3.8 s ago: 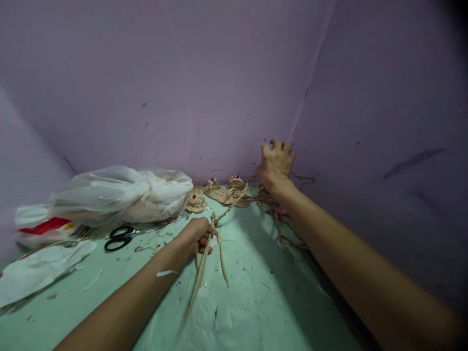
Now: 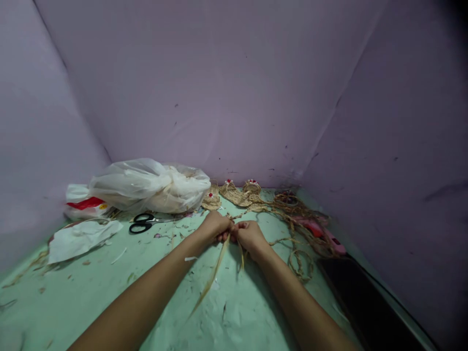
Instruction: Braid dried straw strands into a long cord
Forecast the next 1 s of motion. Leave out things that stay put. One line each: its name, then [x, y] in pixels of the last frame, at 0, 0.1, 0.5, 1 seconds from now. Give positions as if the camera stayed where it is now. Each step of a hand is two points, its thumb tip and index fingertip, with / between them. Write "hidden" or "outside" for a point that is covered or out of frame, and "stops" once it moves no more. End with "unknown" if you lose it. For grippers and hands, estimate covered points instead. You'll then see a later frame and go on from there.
left hand: [233, 227]/[230, 235] [230, 226]/[230, 230] [231, 229]/[230, 238] [233, 238]/[228, 239]

